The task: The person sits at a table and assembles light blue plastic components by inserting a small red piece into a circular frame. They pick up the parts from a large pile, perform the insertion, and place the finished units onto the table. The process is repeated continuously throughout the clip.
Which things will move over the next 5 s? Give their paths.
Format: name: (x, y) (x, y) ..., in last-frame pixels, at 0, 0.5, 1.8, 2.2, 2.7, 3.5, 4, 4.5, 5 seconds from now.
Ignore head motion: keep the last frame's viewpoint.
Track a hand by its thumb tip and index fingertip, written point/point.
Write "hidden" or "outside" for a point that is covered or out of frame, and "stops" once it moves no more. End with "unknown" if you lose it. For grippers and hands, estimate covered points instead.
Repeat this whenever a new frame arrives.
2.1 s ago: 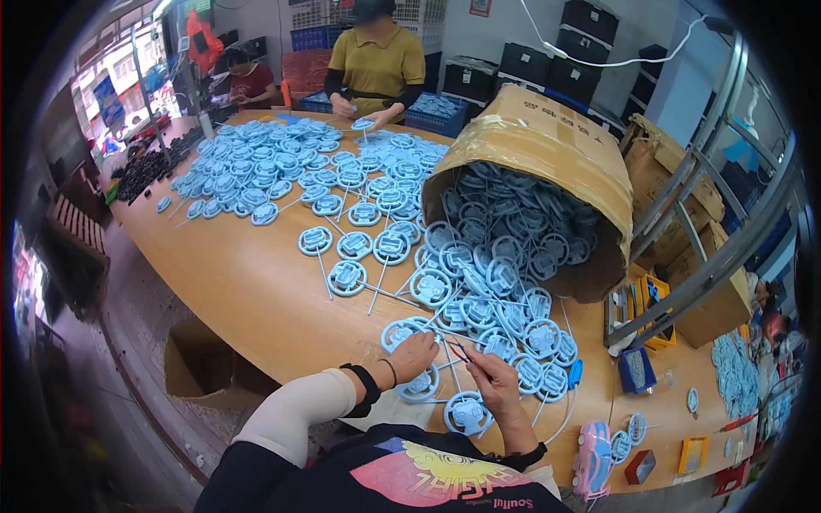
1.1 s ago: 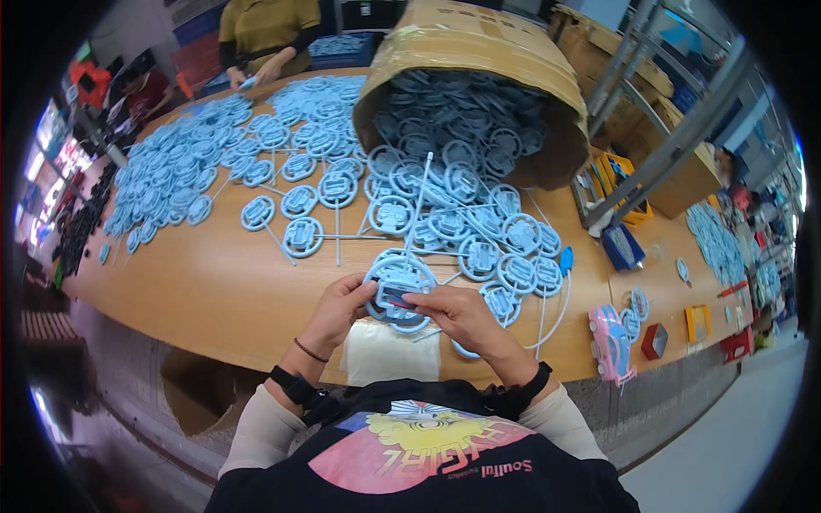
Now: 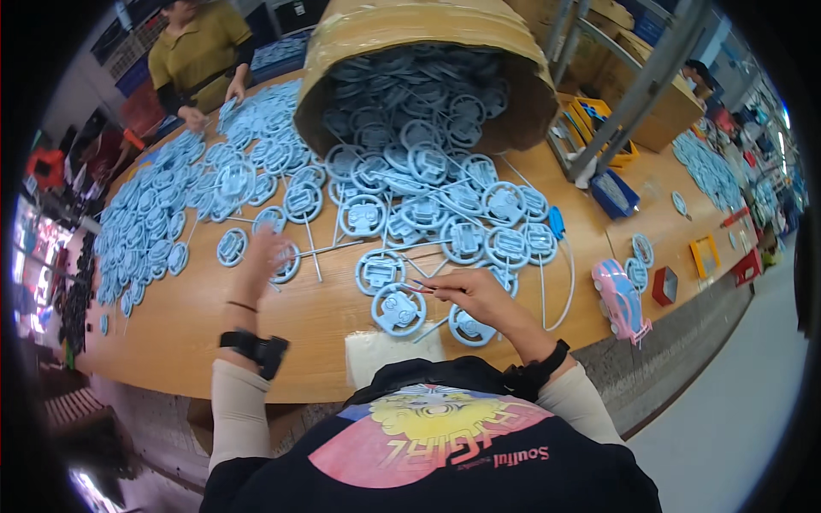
small red-tipped wire tool: (421, 287) (434, 291) (389, 303) (388, 308) (428, 275) (402, 298) (387, 301) (426, 287) (475, 289)
light blue toy steering wheel: (235, 181) (237, 162) (237, 162) (237, 162) hidden hidden hidden hidden hidden
light blue toy steering wheel: (398, 309) (390, 298) (400, 288) (375, 302) hidden hidden hidden hidden hidden
light blue toy steering wheel: (380, 272) (380, 272) (380, 272) (380, 272) (379, 268) (397, 287) (373, 287) (269, 269) hidden
left hand: (268, 236)/(279, 228) (403, 296)/(393, 281) (354, 275)/(383, 270) (340, 280)/(361, 284) (371, 260)/(351, 245) (370, 280)/(380, 272) (353, 272)/(382, 277) (245, 259)/(265, 253) (458, 324)/(448, 339)
right hand: (438, 295)/(427, 281) (449, 299)/(438, 285) (416, 306)/(399, 300) (407, 312)/(392, 301) (446, 285)/(434, 270) (423, 307)/(407, 297) (412, 307)/(396, 297) (441, 295)/(424, 282) (483, 297)/(477, 286)

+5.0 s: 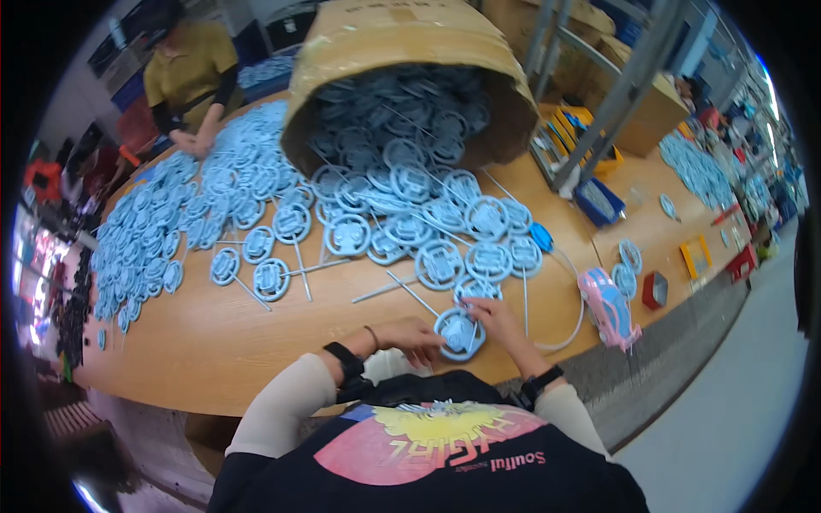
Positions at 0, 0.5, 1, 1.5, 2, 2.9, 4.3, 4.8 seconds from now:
small red-tipped wire tool: (463, 304) (404, 289) (377, 306) (378, 316) (386, 308) (390, 310) (462, 290) (416, 287)
light blue toy steering wheel: (458, 333) (409, 320) (403, 336) (363, 300) (380, 296) (387, 297) hidden hidden
light blue toy steering wheel: (488, 260) (488, 260) (488, 260) (488, 260) (488, 260) (488, 260) (470, 265) (394, 294)
left hand: (446, 339)/(437, 353) (401, 299)/(410, 320) (392, 318)/(401, 323) (334, 300)/(348, 297) (353, 293)/(365, 286) (355, 290)/(369, 286) (402, 331)/(408, 340) (407, 319)/(402, 303)
right hand: (471, 312)/(465, 301) (416, 299)/(406, 285) (389, 312)/(376, 301) (405, 318)/(377, 306) (412, 312)/(387, 301) (410, 314)/(388, 305) (464, 298)/(480, 278) (413, 305)/(425, 294)

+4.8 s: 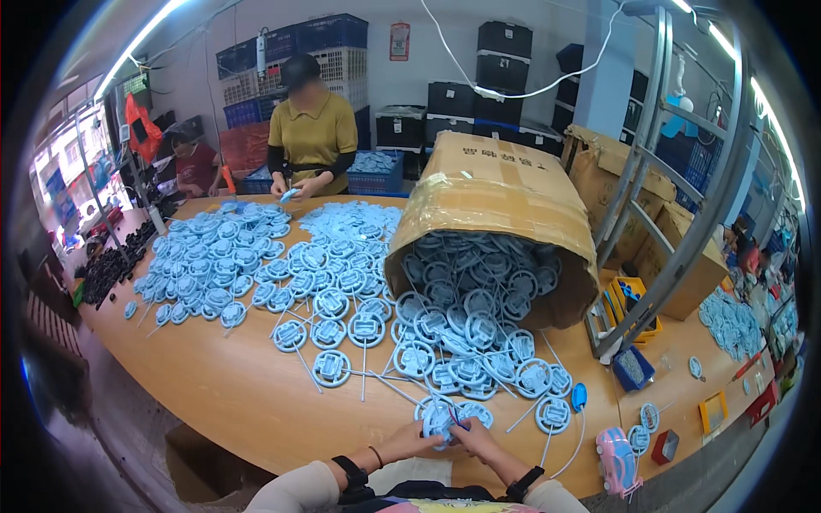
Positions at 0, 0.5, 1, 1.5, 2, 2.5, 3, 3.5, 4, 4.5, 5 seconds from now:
small red-tipped wire tool: (455, 417) (435, 408) (433, 405) (417, 410) (416, 426) (468, 424) (439, 427) (425, 431) (422, 435) (414, 433) (433, 425)
light blue toy steering wheel: (436, 418) (412, 392) (428, 395) (418, 397) (414, 414) hidden hidden hidden hidden hidden hidden
light blue toy steering wheel: (473, 414) (473, 414) (473, 414) (473, 414) (473, 414) (473, 414) (438, 417) (432, 427) (432, 429) (455, 433) (360, 355)
left hand: (443, 441)/(440, 427) (391, 386)/(401, 384) (406, 388)/(415, 385) (384, 388)/(398, 385) (388, 396)/(405, 401) (381, 366)/(387, 370) (414, 421)/(418, 418) (408, 417)/(415, 413) (402, 416)/(411, 411) (394, 408)/(411, 414) (317, 343)/(335, 344)
right hand: (449, 431)/(461, 425) (464, 420)/(443, 406) (455, 417)/(438, 401) (438, 421)/(422, 409) (431, 434)/(420, 425) (476, 433)/(472, 423) (445, 434)/(440, 426) (439, 442)/(428, 430) (438, 445)/(425, 434) (432, 444)/(419, 432) (443, 434)/(432, 420)

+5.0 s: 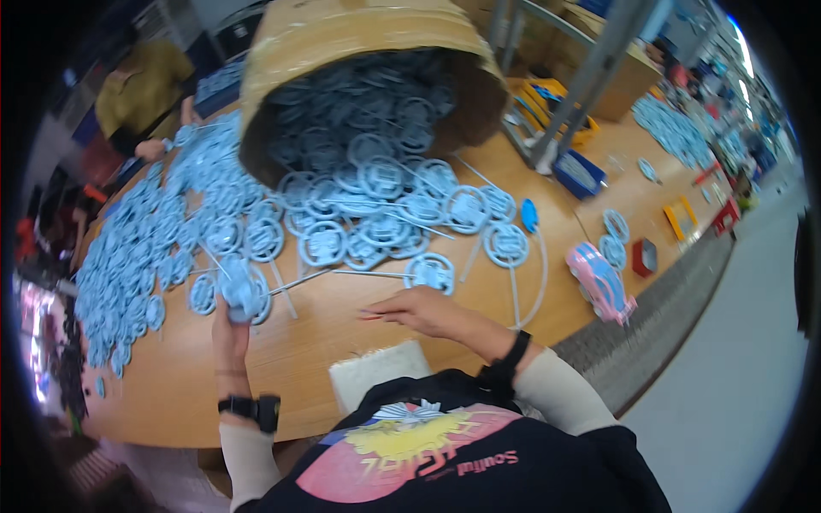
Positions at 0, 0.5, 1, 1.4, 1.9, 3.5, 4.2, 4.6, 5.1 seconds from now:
small red-tipped wire tool: (369, 315) (390, 297) (379, 309) (361, 319) (365, 317) (438, 277) (392, 318) (371, 336) (373, 331)
light blue toy steering wheel: (322, 242) (321, 244) (311, 288) (342, 307) (355, 305) hidden hidden hidden hidden
light blue toy steering wheel: (430, 274) (430, 274) (430, 274) (430, 274) (430, 274) (429, 278) (363, 303) (359, 327) (367, 315)
left hand: (218, 294)/(236, 281) (346, 249)/(320, 239) (332, 293)/(315, 284) (317, 311)/(326, 303) (329, 309)/(337, 299) (384, 299)/(393, 303) (352, 313)/(356, 300) (333, 310)/(349, 313) (330, 315)/(346, 308)
right hand: (385, 321)/(365, 310) (410, 307)/(395, 289) (400, 317)/(380, 302) (386, 326)/(366, 313) (392, 318)/(368, 310) (449, 283)/(444, 276) (405, 323)/(393, 313) (394, 341)/(375, 330) (400, 333)/(377, 325)

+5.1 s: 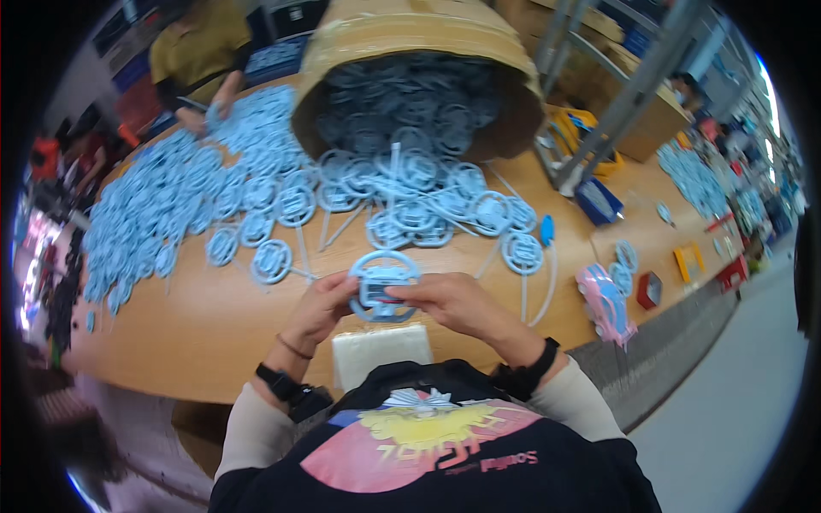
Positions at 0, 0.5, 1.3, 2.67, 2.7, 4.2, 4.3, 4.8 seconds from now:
small red-tipped wire tool: (389, 299) (370, 305) (421, 270) (415, 283) (415, 282) (362, 321) (363, 317) (393, 305)
light blue toy steering wheel: (384, 286) (365, 296) hidden hidden hidden hidden hidden hidden
light blue toy steering wheel: (339, 194) (339, 194) (360, 184) (377, 247) (383, 249) (286, 297) (227, 241) hidden
left hand: (349, 279)/(364, 277) (337, 283)/(362, 284) (383, 188)/(358, 172) (361, 259)/(365, 251) (364, 258)/(369, 255) (262, 283)/(279, 277) (203, 253)/(219, 237) (359, 206)/(354, 203)
right hand: (414, 305)/(393, 293) (387, 313)/(372, 302) (431, 279)/(421, 261) (440, 299)/(424, 277) (438, 294)/(422, 273) (375, 328)/(361, 317) (377, 326)/(363, 311) (419, 321)/(387, 300)

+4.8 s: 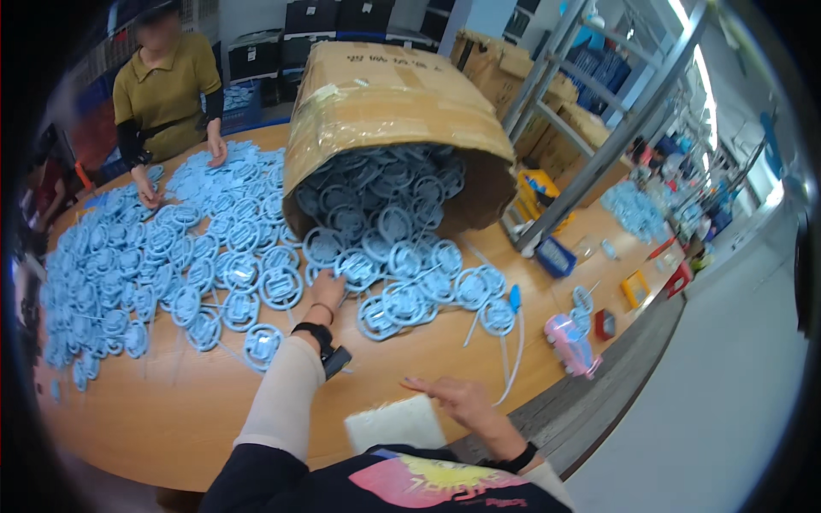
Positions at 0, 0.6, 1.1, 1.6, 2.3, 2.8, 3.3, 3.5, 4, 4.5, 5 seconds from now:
small red-tipped wire tool: (413, 385) (379, 363) (388, 370) (386, 380) (379, 374) (395, 357) (385, 352) (397, 361) (404, 372) (359, 385) (386, 365)
light blue toy steering wheel: (322, 272) (358, 354) (387, 365) (396, 374) (248, 295) hidden hidden hidden hidden hidden hidden
light blue toy steering wheel: (322, 246) (322, 246) (322, 246) (322, 246) (322, 246) (326, 246) (374, 333) (394, 348) (402, 361) (319, 374) hidden
left hand: (342, 278)/(334, 274) (333, 352)/(340, 344) (353, 354)/(358, 342) (351, 360)/(369, 356) (225, 317)/(241, 305) (307, 262)/(318, 247) (348, 315)/(349, 321) (368, 338)/(371, 336) (366, 353)/(377, 350) (292, 361)/(304, 359) (328, 279)/(304, 269)
right hand: (437, 394)/(410, 382) (398, 362)/(380, 354) (413, 371)/(391, 366) (401, 385)/(388, 376) (392, 380)/(377, 368) (408, 365)/(395, 349) (405, 360)/(391, 349) (417, 368)/(402, 355) (422, 380)/(408, 371) (373, 392)/(360, 383) (400, 373)/(385, 359)

